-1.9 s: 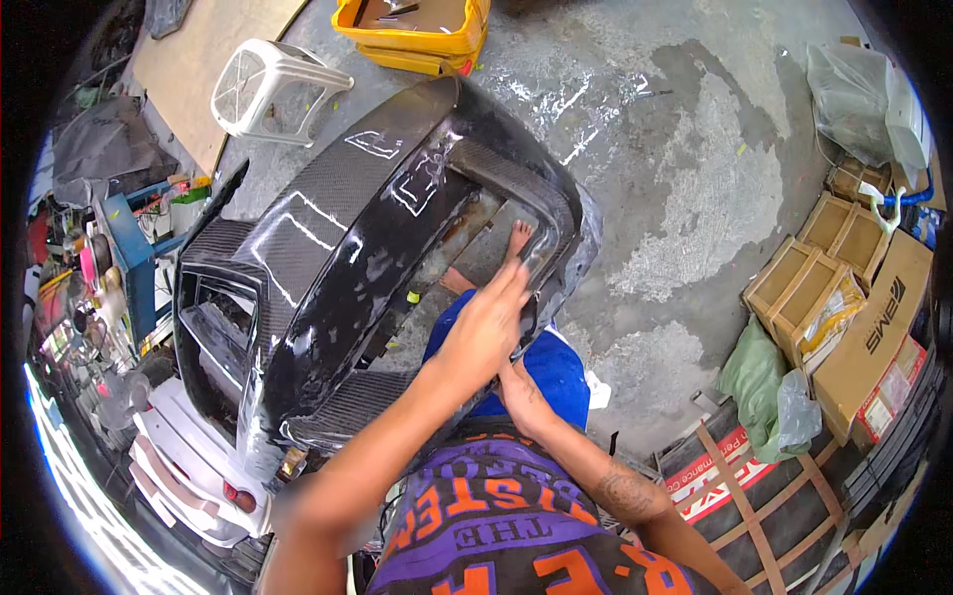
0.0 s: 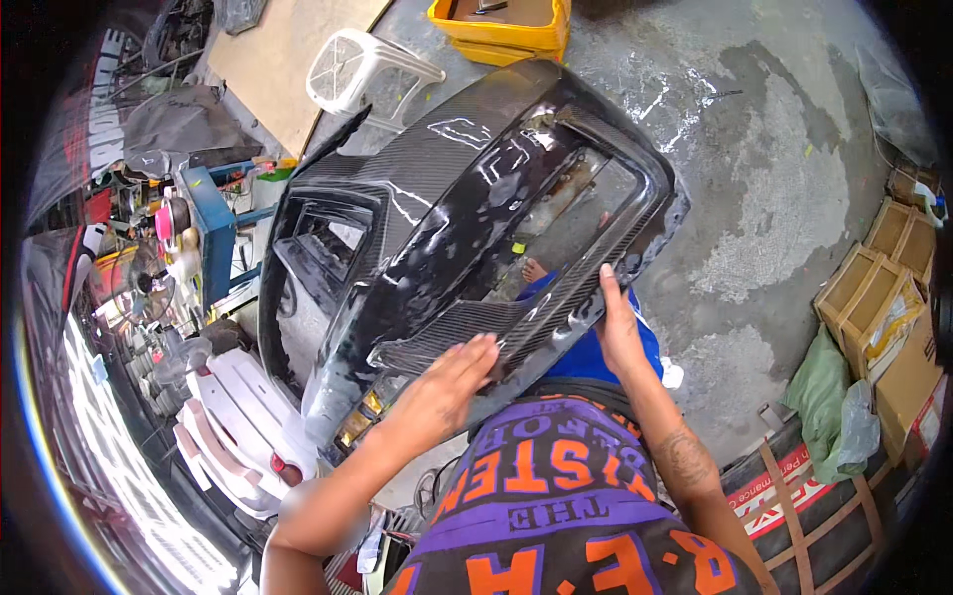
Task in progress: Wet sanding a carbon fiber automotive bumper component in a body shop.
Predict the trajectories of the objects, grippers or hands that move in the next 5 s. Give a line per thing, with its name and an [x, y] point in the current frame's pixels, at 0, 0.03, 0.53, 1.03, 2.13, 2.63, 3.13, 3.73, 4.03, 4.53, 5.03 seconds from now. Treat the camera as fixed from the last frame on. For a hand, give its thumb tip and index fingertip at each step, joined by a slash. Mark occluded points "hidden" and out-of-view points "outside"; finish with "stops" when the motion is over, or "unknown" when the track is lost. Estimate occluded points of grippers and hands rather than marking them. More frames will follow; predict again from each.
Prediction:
black carbon fiber bumper: [454, 238] [455, 238] [445, 242] [446, 238] [446, 233] [444, 228] [441, 220] [439, 225] [444, 224] [427, 255] [427, 255]
dark folded sandpaper: hidden hidden hidden hidden [396, 339] hidden hidden [491, 354] [485, 304] [435, 398] [425, 412]
left hand: [488, 368]/[506, 334] [469, 371]/[487, 338] [470, 383]/[486, 351] [477, 376]/[496, 350] [412, 364]/[428, 348] [454, 367]/[475, 350] [477, 349]/[499, 337] [471, 358]/[492, 341] [463, 317]/[479, 306] [424, 395]/[422, 376] [414, 411]/[412, 398]
right hand: [609, 269]/[602, 258] [611, 269]/[602, 260] [622, 250]/[604, 238] [625, 251]/[612, 241] [631, 245]/[619, 237] [628, 245]/[618, 237] [624, 244]/[611, 233] [623, 242]/[611, 232] [629, 248]/[615, 236] [480, 426]/[488, 392] [453, 424]/[452, 416]

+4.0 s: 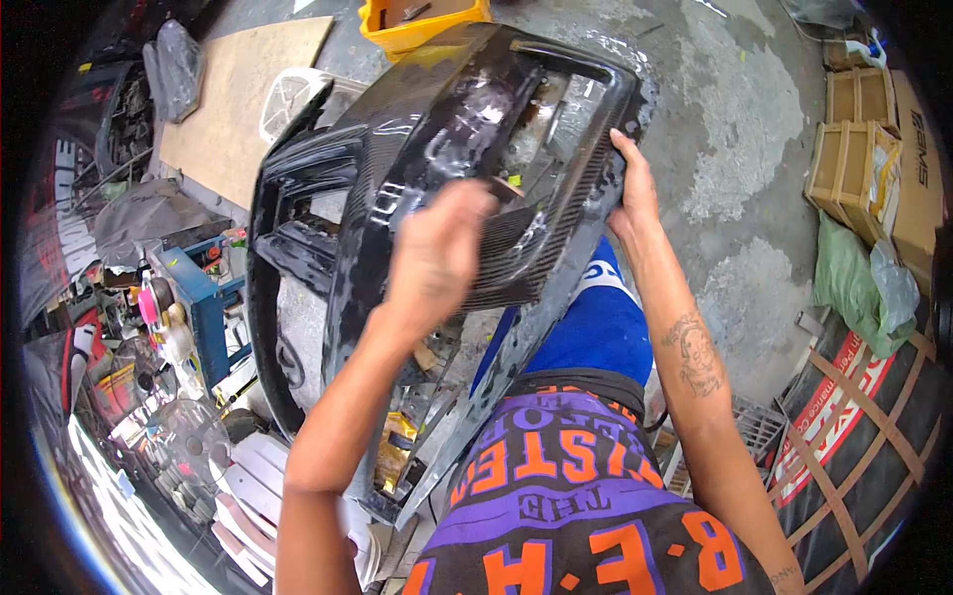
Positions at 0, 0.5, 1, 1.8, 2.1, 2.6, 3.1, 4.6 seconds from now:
black carbon fiber bumper: [426, 196] [418, 194] [418, 194] [428, 183] [429, 180] stops
dark folded sandpaper: [497, 190] [473, 326] [465, 346] [467, 264] [474, 259] [495, 247] [490, 245] [481, 260]
left hand: [477, 210]/[491, 198] [457, 324]/[448, 307] [449, 336]/[442, 329] [496, 266]/[476, 261] [503, 259]/[481, 255] [506, 252]/[495, 240] [505, 256]/[496, 247] [494, 264]/[496, 253]
right hand: [616, 132]/[599, 133] [541, 342]/[535, 295] [505, 356]/[500, 351] [565, 211]/[566, 201] stops

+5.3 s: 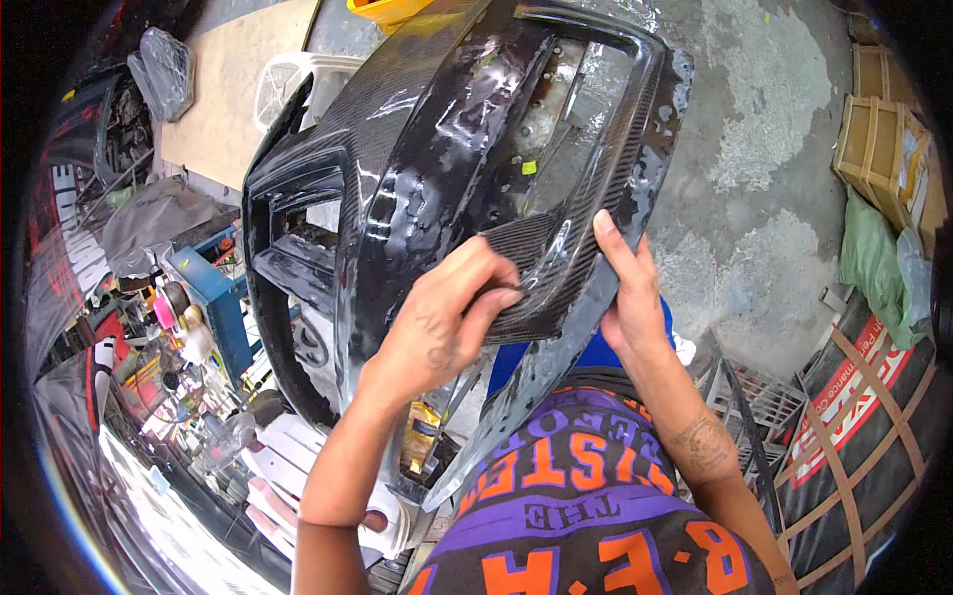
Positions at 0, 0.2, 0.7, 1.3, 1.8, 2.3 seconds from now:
black carbon fiber bumper: [432, 184] [429, 184] [440, 179] [444, 167] [449, 140] [479, 104]
dark folded sandpaper: [494, 290] [519, 257] hidden hidden hidden hidden
left hand: [516, 288]/[511, 275] [533, 267]/[530, 256] [571, 199]/[563, 189] [577, 193]/[563, 185] [605, 116]/[591, 114] [613, 119]/[601, 118]
right hand: [601, 216]/[601, 191] [596, 220]/[612, 188] [598, 222]/[603, 193] [590, 230]/[594, 204] [609, 244]/[583, 242] [663, 258]/[636, 243]

